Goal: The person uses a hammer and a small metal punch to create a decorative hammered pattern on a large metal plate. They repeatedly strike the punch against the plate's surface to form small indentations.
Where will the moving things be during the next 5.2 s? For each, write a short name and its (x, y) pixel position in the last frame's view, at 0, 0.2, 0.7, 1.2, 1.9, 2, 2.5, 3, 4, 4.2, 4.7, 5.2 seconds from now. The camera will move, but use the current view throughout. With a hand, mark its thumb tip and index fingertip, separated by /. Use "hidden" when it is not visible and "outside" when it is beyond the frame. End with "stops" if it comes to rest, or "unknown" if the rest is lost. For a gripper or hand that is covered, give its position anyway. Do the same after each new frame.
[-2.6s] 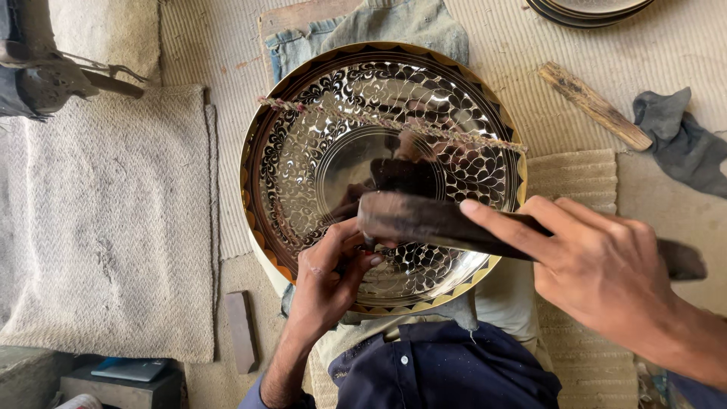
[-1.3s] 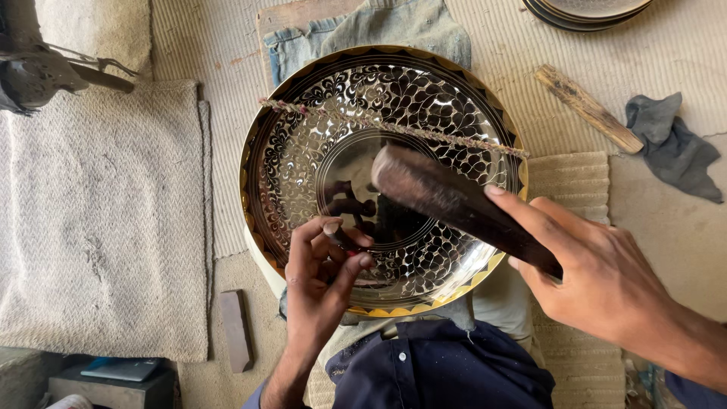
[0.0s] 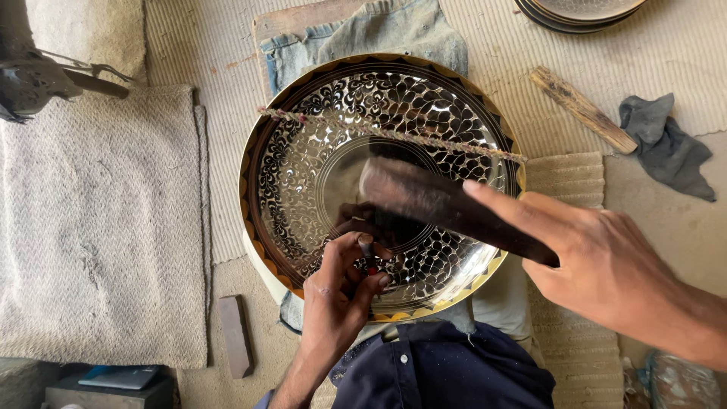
dark wooden mallet stick: (483, 219) (483, 217) (520, 242) (479, 220) (511, 238) (522, 233) (512, 243) (493, 228) (494, 220) (491, 219) (549, 188) (517, 221)
left hand: (383, 277)/(363, 238) (382, 277)/(364, 238) (381, 280)/(365, 239) (379, 277)/(367, 236) (377, 270)/(362, 234) (378, 273)/(364, 235) (381, 274)/(374, 235) (383, 274)/(375, 232) (382, 272)/(380, 229) (381, 272)/(380, 230) (382, 271)/(376, 235) (382, 268)/(379, 237)
right hand: (534, 252)/(472, 195) (523, 246)/(466, 187) (535, 248)/(464, 201) (531, 248)/(472, 188) (553, 256)/(480, 207) (552, 248)/(483, 201) (543, 264)/(487, 207) (539, 265)/(493, 198) (538, 255)/(493, 191) (542, 257)/(492, 192) (536, 253)/(533, 179) (550, 246)/(549, 187)

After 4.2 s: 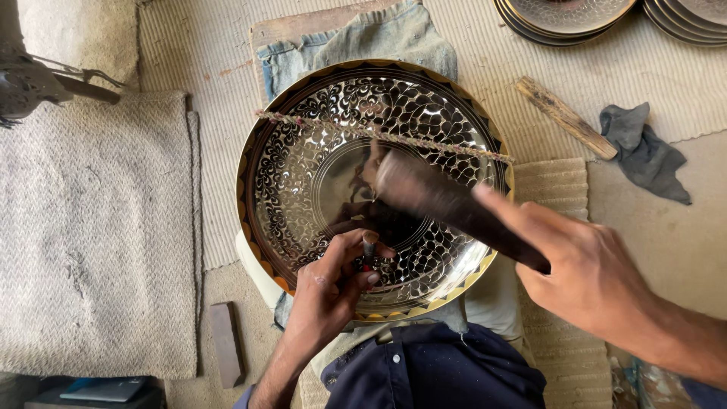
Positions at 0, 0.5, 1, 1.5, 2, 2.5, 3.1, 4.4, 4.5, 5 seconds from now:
dark wooden mallet stick: (477, 220) (529, 189) (500, 221) (490, 254) (488, 247) (482, 238) (480, 230) (478, 237) (502, 256) (479, 235)
right hand: (526, 257)/(477, 195) (519, 251)/(513, 179) (532, 245)/(529, 187) (521, 270)/(472, 215) (517, 265)/(489, 204) (518, 263)/(475, 205) (512, 259)/(491, 195) (516, 266)/(473, 206) (515, 266)/(479, 201) (516, 265)/(479, 210)

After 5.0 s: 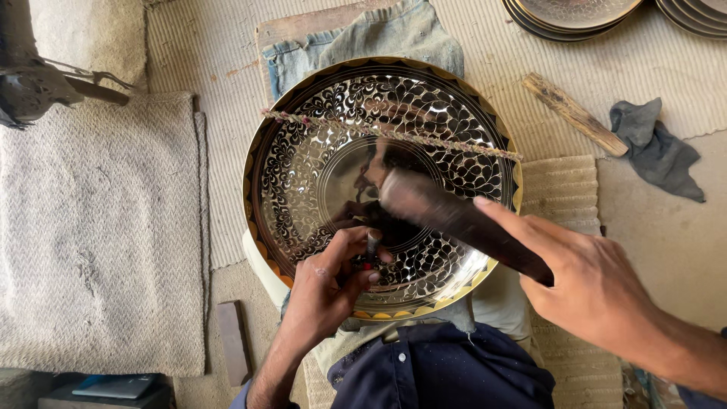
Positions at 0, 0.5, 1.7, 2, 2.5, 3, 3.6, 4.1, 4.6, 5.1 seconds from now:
dark wooden mallet stick: (483, 233) (507, 249) (500, 252) (586, 262) (582, 275) (610, 346) (523, 292) (507, 281) (528, 274) (528, 277)
small metal punch with red band: (371, 250) (370, 250) (346, 238) (362, 241) (395, 257) (409, 276) stops
left hand: (372, 275)/(370, 234) (370, 274)/(373, 235) (362, 260)/(351, 225) (372, 261)/(369, 219) (391, 276)/(414, 238) (391, 291)/(426, 264) (395, 286)/(431, 258) stops
right hand: (521, 262)/(483, 208) (537, 268)/(476, 210) (526, 264)/(485, 211) (512, 271)/(548, 247) (518, 307)/(552, 271) (533, 322)/(549, 324) (509, 307)/(543, 282) (513, 291)/(523, 260) (516, 293)/(533, 247) (522, 291)/(536, 247)

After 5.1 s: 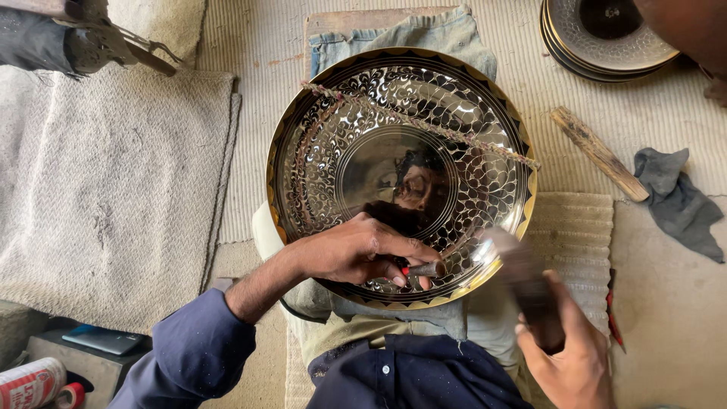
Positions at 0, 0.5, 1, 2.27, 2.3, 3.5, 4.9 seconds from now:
dark wooden mallet stick: (536, 304) (512, 310) (535, 320) (528, 283) (504, 287) (506, 287) (566, 288)
small metal punch with red band: (423, 270) (420, 274) (418, 260) (419, 257) (419, 257) (420, 261) (340, 231)
left hand: (403, 283)/(441, 257) (405, 287)/(440, 264) (411, 282)/(437, 247) (412, 279)/(436, 245) (411, 279)/(436, 246) (411, 280)/(436, 250) (353, 236)/(335, 201)
right hand: (528, 321)/(548, 274) (522, 324)/(536, 279) (488, 311)/(512, 306) (513, 311)/(545, 260) (515, 308)/(547, 258) (526, 315)/(548, 253) (501, 302)/(521, 294)

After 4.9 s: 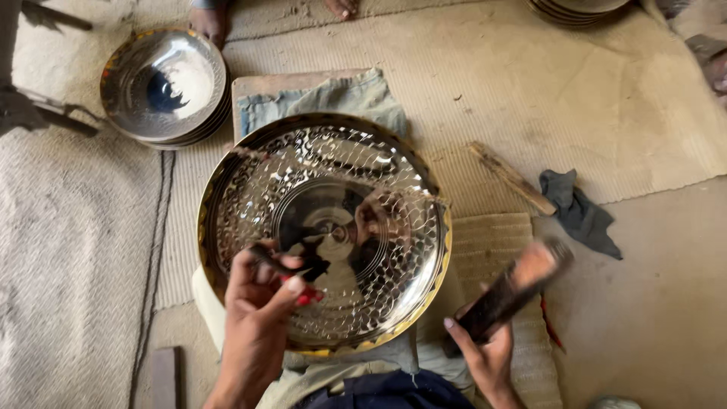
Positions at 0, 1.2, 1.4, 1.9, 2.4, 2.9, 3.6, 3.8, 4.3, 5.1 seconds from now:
dark wooden mallet stick: (502, 300) (555, 258) (459, 296) (466, 270) (452, 268) (443, 265) (453, 260) (455, 258) (461, 281) (508, 287)
small metal punch with red band: (284, 276) (353, 283) (354, 292) (348, 282) (355, 284) (356, 285) (356, 285) (358, 283) (359, 286) (346, 279)
left hand: (297, 280)/(277, 246) (352, 308)/(353, 266) (354, 310)/(358, 273) (357, 305)/(345, 268) (356, 305)/(354, 270) (352, 303)/(357, 270) (354, 303)/(360, 270) (353, 304)/(361, 269) (353, 304)/(361, 267) (353, 299)/(345, 266)
right hand: (449, 321)/(466, 311) (489, 307)/(521, 274) (479, 314)/(465, 257) (490, 291)/(476, 235) (474, 289)/(469, 240) (480, 295)/(444, 244) (485, 309)/(453, 245) (486, 305)/(454, 241) (490, 300)/(446, 242) (473, 322)/(498, 300)

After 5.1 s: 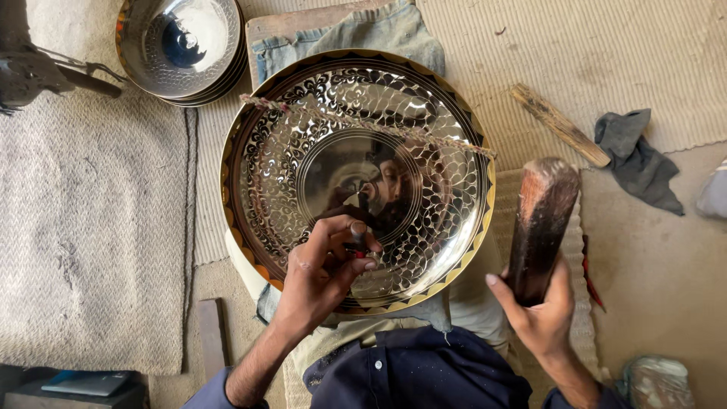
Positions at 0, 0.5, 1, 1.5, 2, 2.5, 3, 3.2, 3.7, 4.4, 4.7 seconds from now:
dark wooden mallet stick: (536, 244) (523, 207) (478, 240) (477, 214) (483, 238) (480, 220) (506, 195) (471, 229) (477, 238) (468, 228) (471, 224)
left hand: (368, 261)/(357, 228) (373, 260)/(366, 228) (370, 261)/(370, 229) (367, 261)/(372, 229) (374, 263)/(375, 234) (364, 263)/(373, 228) (365, 261)/(370, 229) (369, 254)/(362, 225) (374, 259)/(370, 236) (369, 254)/(368, 229) (366, 254)/(369, 228)
right hand: (496, 281)/(524, 257) (500, 258)/(501, 224) (512, 255)/(462, 207) (509, 258)/(479, 203) (516, 252)/(470, 206) (517, 254)/(483, 200) (509, 248)/(508, 184) (497, 257)/(492, 196) (503, 250)/(483, 205) (506, 238)/(470, 188) (515, 236)/(469, 194)

